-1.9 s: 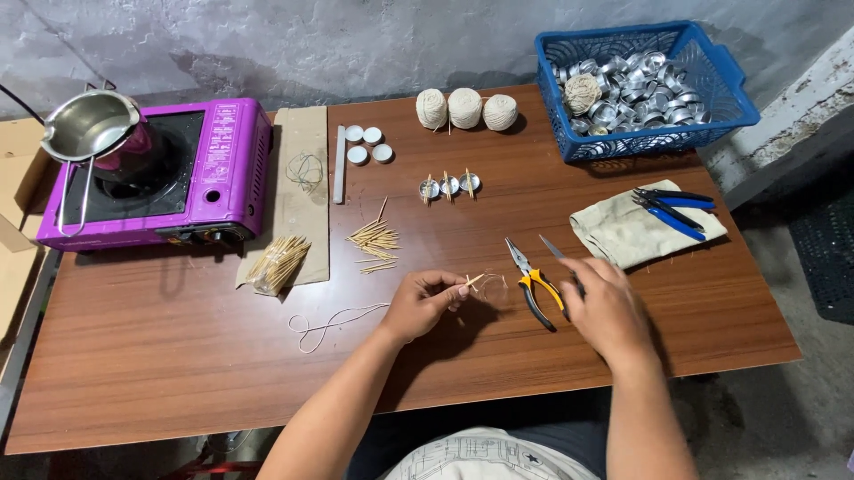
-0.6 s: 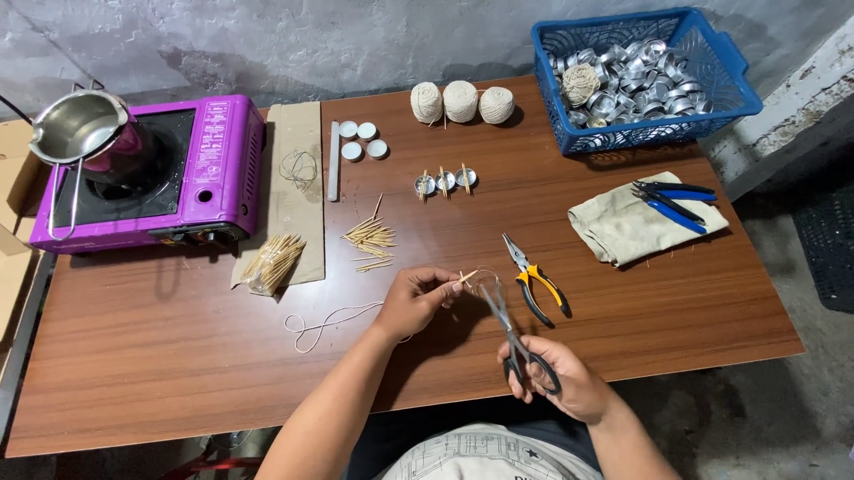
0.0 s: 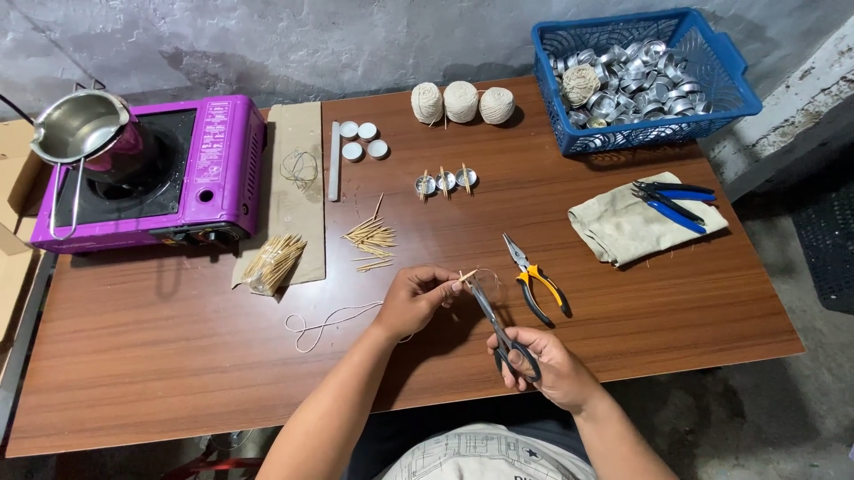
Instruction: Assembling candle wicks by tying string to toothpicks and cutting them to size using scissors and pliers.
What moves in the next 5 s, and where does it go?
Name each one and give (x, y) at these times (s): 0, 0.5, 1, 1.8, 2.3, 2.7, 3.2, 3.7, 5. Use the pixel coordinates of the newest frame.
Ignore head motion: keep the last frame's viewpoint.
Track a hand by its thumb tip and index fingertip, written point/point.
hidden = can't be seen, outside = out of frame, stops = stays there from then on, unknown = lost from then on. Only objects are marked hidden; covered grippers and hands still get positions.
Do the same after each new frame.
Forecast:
black-handled scissors: (500, 333) (500, 331) (503, 323) (598, 282) (585, 308) stops
yellow and black needle-nose pliers: (528, 273) (528, 273) (528, 273) (528, 273) (527, 277) (567, 228) (559, 211) (553, 226) (581, 198)
right hand: (509, 351)/(490, 350) (503, 353)/(491, 348) (502, 343)/(493, 331) (607, 303)/(604, 290) (515, 293)/(537, 257) (552, 229)/(558, 225) (553, 216)/(559, 232) (538, 225)/(551, 238) (563, 196)/(578, 224)

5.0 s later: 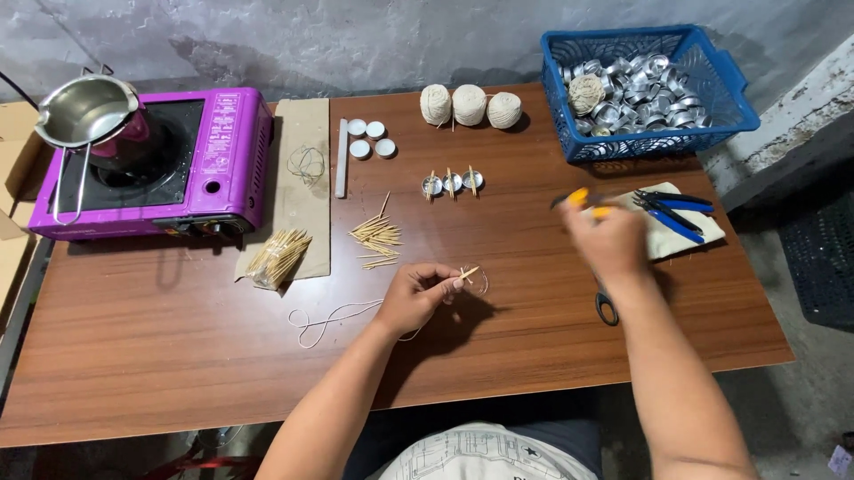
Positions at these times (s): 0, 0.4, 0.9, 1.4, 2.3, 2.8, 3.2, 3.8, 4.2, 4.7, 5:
yellow and black needle-nose pliers: (587, 205) (568, 217) (554, 227) (543, 233) (544, 233) (544, 233) (544, 233) (543, 234) (541, 235) (565, 247) (552, 275)
right hand: (569, 202)/(582, 230) (552, 220)/(573, 233) (527, 233)/(555, 233) (526, 238)/(552, 230) (465, 275)/(464, 273) (464, 277)/(463, 273) (467, 279)/(467, 280) (523, 248)/(560, 232) (549, 249)/(561, 236) (572, 237)/(550, 251) (536, 293)/(544, 291)

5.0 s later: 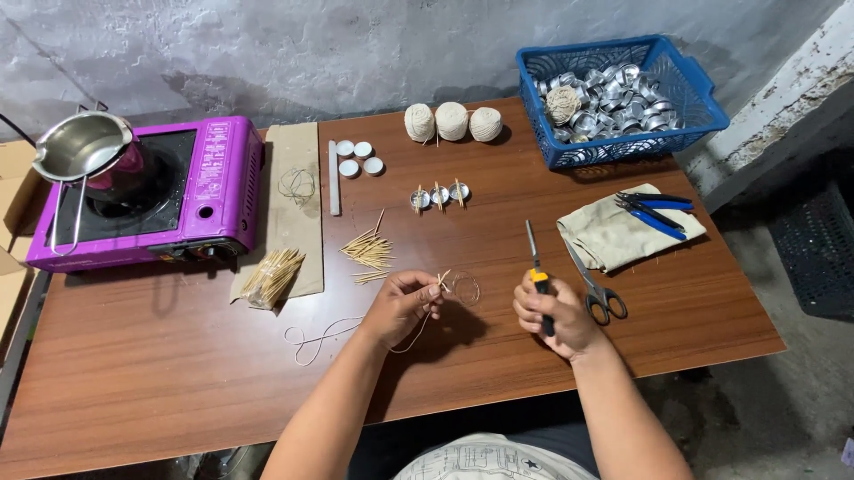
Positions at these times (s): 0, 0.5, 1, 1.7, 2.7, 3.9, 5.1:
yellow and black needle-nose pliers: (539, 276) (507, 307) (502, 323) (497, 327) (489, 332) (502, 322) (512, 327)
toothpick and wick assembly: (442, 280) (443, 294) (447, 300) (449, 300) (452, 294) (462, 299) (460, 293)
left hand: (439, 287)/(441, 286) (442, 301)/(443, 298) (443, 308)/(445, 304) (443, 309)/(446, 307) (449, 302)/(451, 300) (454, 303)/(458, 299) (456, 300)/(456, 300)
right hand: (525, 295)/(534, 293) (509, 324)/(497, 296) (507, 334)/(483, 310) (498, 339)/(479, 311) (487, 343)/(472, 334) (495, 328)/(481, 324) (501, 331)/(491, 343)

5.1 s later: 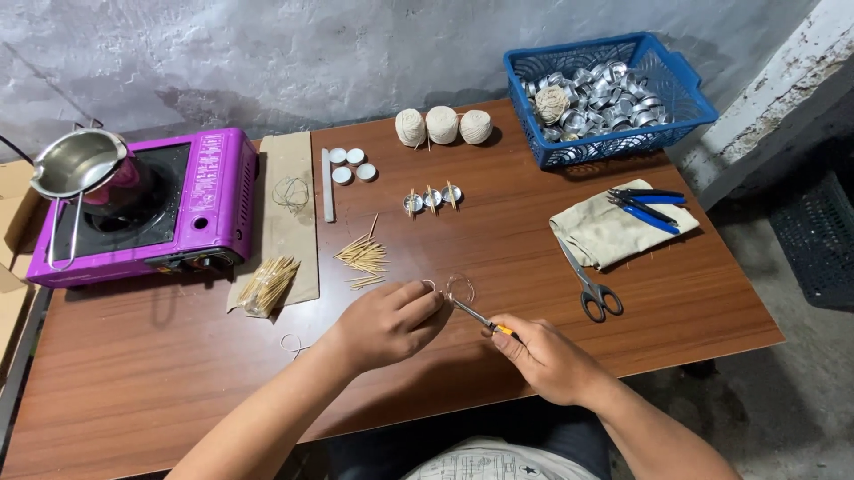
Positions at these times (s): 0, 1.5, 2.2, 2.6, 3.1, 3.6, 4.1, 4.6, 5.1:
yellow and black needle-nose pliers: (500, 329) (492, 326) (493, 316) (489, 321) (486, 322) (496, 324) (497, 343) (484, 359) (486, 370)
toothpick and wick assembly: (448, 297) (441, 300) (445, 296) (449, 299) (457, 305) (463, 313) (469, 326) (456, 330) (454, 339)
left hand: (444, 305)/(444, 305) (438, 298)/(432, 295) (438, 305)/(434, 303) (447, 319)/(444, 322) (455, 321)/(447, 318) (466, 330)/(457, 314) (477, 346)/(462, 328) (451, 331)/(444, 333) (431, 335)/(439, 336)
right hand: (491, 334)/(483, 346) (479, 338)/(486, 315) (478, 327)/(491, 302) (478, 332)/(486, 306) (471, 334)/(483, 305) (480, 338)/(493, 306) (485, 360)/(489, 324) (482, 373)/(460, 348) (495, 372)/(466, 386)

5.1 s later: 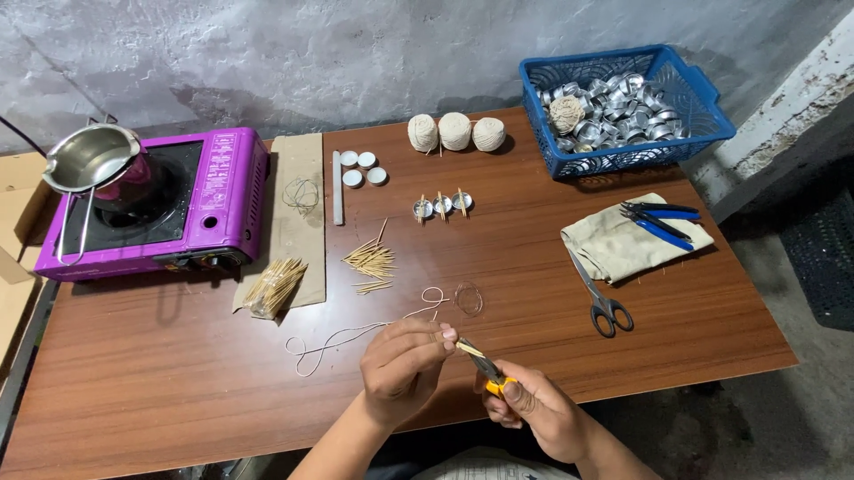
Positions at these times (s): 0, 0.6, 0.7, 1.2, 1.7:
yellow and black needle-nose pliers: (496, 380) (498, 373) (496, 373) (530, 311) (529, 288)
toothpick and wick assembly: (466, 348) (470, 337) (468, 333) (449, 329) (454, 330)
left hand: (443, 343)/(452, 345) (451, 339)/(462, 339) (452, 341)/(460, 337) (451, 344)/(446, 327) (451, 341)/(452, 331)
right hand: (506, 383)/(474, 395) (506, 377)/(469, 369) (505, 377)/(466, 369) (521, 323)/(522, 294) (523, 300)/(530, 273)

